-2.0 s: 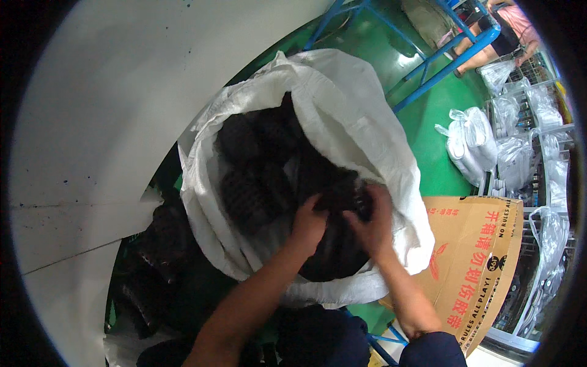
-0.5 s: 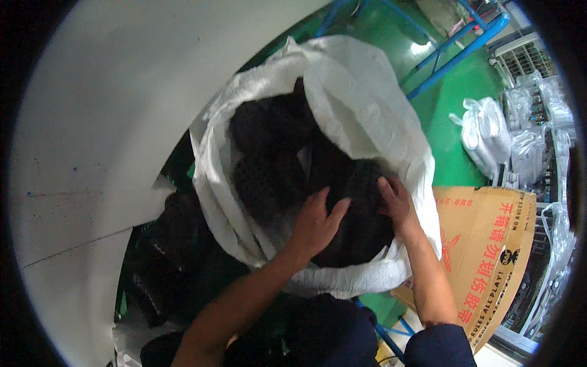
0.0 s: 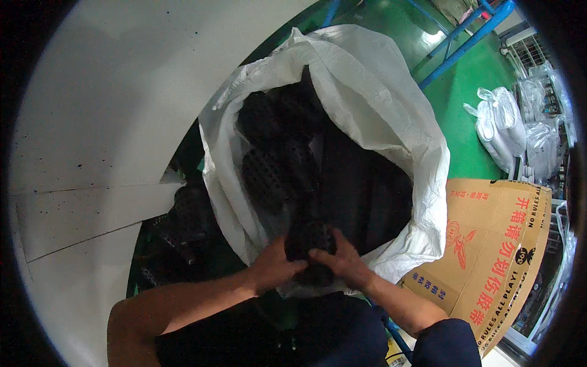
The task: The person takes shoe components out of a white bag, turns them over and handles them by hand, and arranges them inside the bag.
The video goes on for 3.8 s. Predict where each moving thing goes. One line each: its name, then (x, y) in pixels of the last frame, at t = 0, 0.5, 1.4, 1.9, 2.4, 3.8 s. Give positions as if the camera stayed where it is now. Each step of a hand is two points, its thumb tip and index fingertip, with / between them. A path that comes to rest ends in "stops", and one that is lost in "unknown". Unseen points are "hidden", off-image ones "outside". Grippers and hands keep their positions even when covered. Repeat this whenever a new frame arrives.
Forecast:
stack of black perforated shoe pieces: (310, 246) (270, 246) (276, 250) (279, 235) hidden (276, 229)
stack of black perforated shoe pieces: (300, 168) (300, 168) (300, 168) (309, 173) (308, 164) (372, 223)
left hand: (313, 264)/(300, 235) (274, 267)/(270, 251) (278, 251)/(258, 237) (277, 243)/(261, 228) (276, 211)/(285, 187) (381, 214)/(384, 205)
right hand: (314, 251)/(326, 223) (278, 265)/(282, 228) (315, 226)/(317, 223) (331, 157)/(323, 153) (326, 141)/(328, 145) (378, 249)/(376, 210)

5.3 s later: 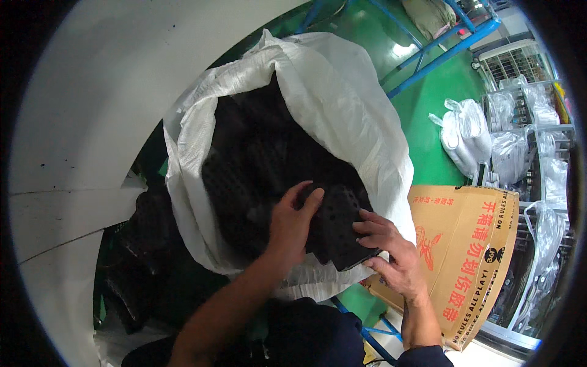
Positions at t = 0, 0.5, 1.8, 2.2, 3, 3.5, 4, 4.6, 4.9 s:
white woven sack: (292, 165) (292, 165) (292, 165) (292, 165) (292, 165) (300, 184) (310, 174) (304, 182) (304, 182)
stack of black perforated shoe pieces: (341, 225) (308, 222) (335, 173) (284, 194) hidden hidden hidden hidden hidden
black perforated shoe upper: hidden hidden hidden hidden hidden hidden (384, 152) (359, 109) (384, 112)
left hand: (317, 192)/(315, 186) (297, 197)/(300, 182) (261, 243)/(260, 222) (253, 182)/(253, 162) (314, 167)/(291, 168) (393, 66)/(395, 75) (378, 161)/(370, 140) (351, 115)/(341, 102) (374, 105)/(357, 114)
right hand: (362, 266)/(359, 247) (334, 257)/(339, 214) (355, 192)/(349, 171) (306, 224)/(309, 183) (387, 159)/(383, 155) (361, 164)/(373, 154) (400, 161)/(397, 156) (378, 143)/(367, 138) (386, 164)/(389, 153)

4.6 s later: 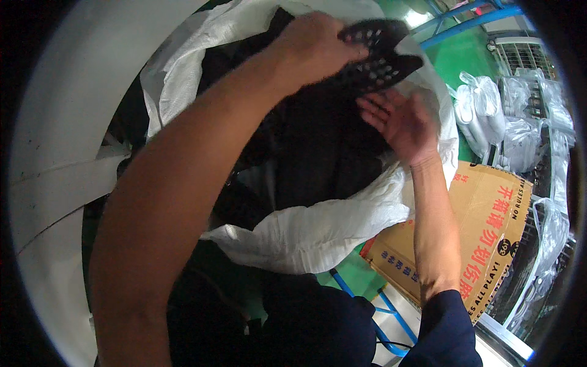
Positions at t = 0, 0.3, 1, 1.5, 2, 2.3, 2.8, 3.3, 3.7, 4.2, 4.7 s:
white woven sack: (307, 136) (307, 136) (306, 131) (302, 139) (286, 136) (286, 136) (326, 139) (315, 133) (307, 132) (315, 128) (295, 115)
black perforated shoe upper: (378, 57) (410, 61) (347, 37) (329, 59) (265, 47) (325, 92) (368, 20) (349, 10) (348, 13) (301, 16) (276, 20)
bundle of black shoe pieces: hidden hidden hidden hidden hidden hidden hidden hidden hidden (399, 52) (312, 36)
left hand: (368, 62)/(355, 48) (400, 50)/(376, 61) (337, 29)/(325, 47) (339, 59)/(324, 69) (246, 49)/(254, 59) (304, 94)/(300, 105) (345, 12)/(351, 15) outside/(333, 4) outside outside outside/(299, 3)
right hand: (396, 99)/(383, 93) (399, 128)/(403, 116) (404, 120)/(418, 105) (432, 142)/(443, 114) (338, 198)/(356, 144) (361, 199)/(363, 163) (427, 121)/(447, 98) (371, 57)/(381, 42) (359, 68)/(368, 60) (425, 46)/(407, 37) (355, 65)/(347, 63)

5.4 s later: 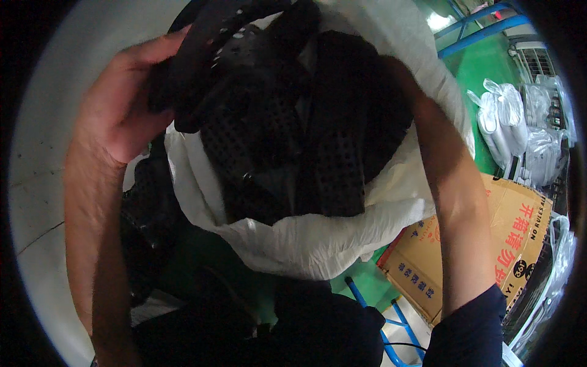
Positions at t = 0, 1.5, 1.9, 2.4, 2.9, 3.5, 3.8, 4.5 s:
black perforated shoe upper: (202, 60) (205, 44) (210, 53) (245, 104) (184, 30) (191, 50) (249, 86) (246, 151)
bundle of black shoe pieces: (234, 60) (235, 78) (237, 85) (297, 133) (337, 101) (286, 124) hidden hidden
left hand: (174, 35)/(208, 34) (195, 38)/(213, 61) (201, 47)/(220, 72) (232, 83)/(274, 95) (163, 23)/(188, 35) (172, 49)/(188, 58) (196, 85)/(219, 60) (207, 141)/(205, 136)
right hand: (371, 47)/(380, 34) (366, 143)/(382, 103) (384, 142)/(390, 111) (359, 162)/(378, 93) (333, 132)/(372, 78) (280, 151)/(301, 111) (334, 48)/(287, 81) (260, 186)/(275, 141)

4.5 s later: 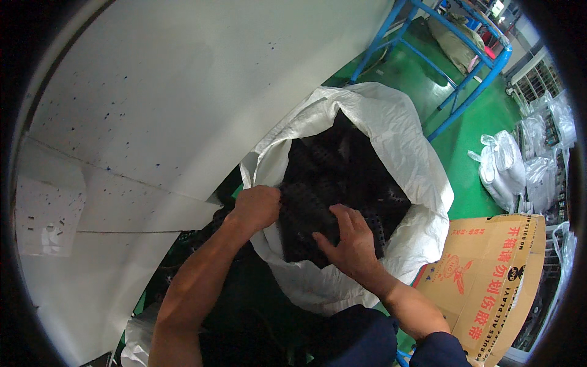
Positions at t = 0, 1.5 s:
left hand: (276, 205)/(272, 201) (388, 180)/(375, 179)
right hand: (318, 234)/(331, 206) (413, 198)/(404, 206)

